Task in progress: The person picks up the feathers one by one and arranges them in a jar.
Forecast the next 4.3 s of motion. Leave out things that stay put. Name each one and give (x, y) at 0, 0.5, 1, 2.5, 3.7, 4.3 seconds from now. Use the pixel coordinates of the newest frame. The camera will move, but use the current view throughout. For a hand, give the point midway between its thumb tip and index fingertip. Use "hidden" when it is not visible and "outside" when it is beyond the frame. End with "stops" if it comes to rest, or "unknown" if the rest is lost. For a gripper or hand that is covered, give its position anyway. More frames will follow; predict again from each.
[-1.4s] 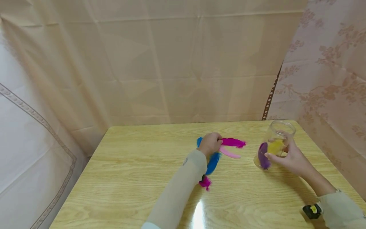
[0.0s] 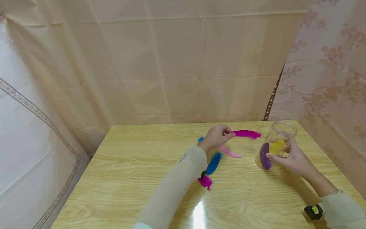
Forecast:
magenta feather: (246, 134) (251, 133) (255, 133) (266, 132) (268, 132) (269, 131)
left hand: (234, 136) (239, 136) (244, 133) (265, 128) (276, 121) (279, 119)

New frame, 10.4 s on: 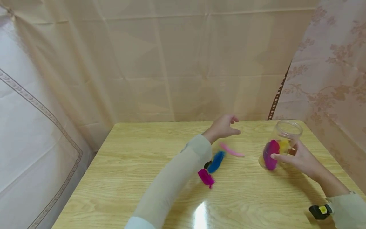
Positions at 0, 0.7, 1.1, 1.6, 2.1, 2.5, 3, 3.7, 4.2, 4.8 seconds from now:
magenta feather with tufted tip: (206, 177) (206, 177) (206, 177) (206, 177) (206, 177) (206, 177) (206, 177) (206, 177) (220, 185) (233, 180)
left hand: (240, 127) (225, 143) (227, 146) (229, 148) (228, 149) (228, 149) (229, 150) stops

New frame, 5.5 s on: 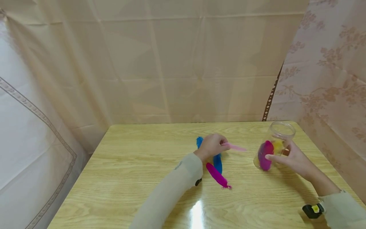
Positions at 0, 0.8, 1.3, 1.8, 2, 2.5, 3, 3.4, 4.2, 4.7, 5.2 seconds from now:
light pink feather: (234, 147) (245, 146) (250, 144) (252, 141) (251, 137) (253, 135) (252, 135) (256, 131) (262, 126) (268, 125) (279, 120)
left hand: (229, 147) (238, 148) (244, 145) (250, 140) (252, 136) (257, 133) (256, 133) (261, 128) (267, 123) (273, 122) (283, 118)

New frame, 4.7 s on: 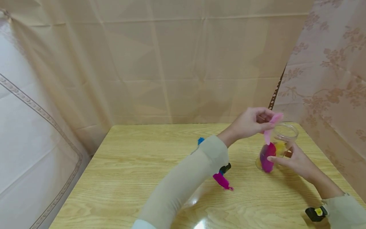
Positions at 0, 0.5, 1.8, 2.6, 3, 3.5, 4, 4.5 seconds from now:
light pink feather: (271, 126) (282, 121) (287, 124) (285, 126) (280, 136) (267, 158) stops
left hand: (276, 123) (286, 119) (294, 122) (291, 123) (290, 126) (287, 127) (288, 128) (261, 119)

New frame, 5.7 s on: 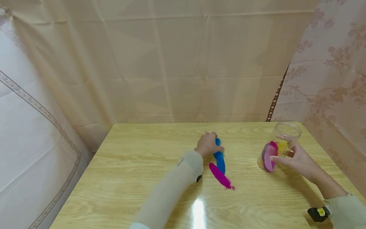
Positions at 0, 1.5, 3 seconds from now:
left hand: (221, 142) (213, 141) (211, 138)

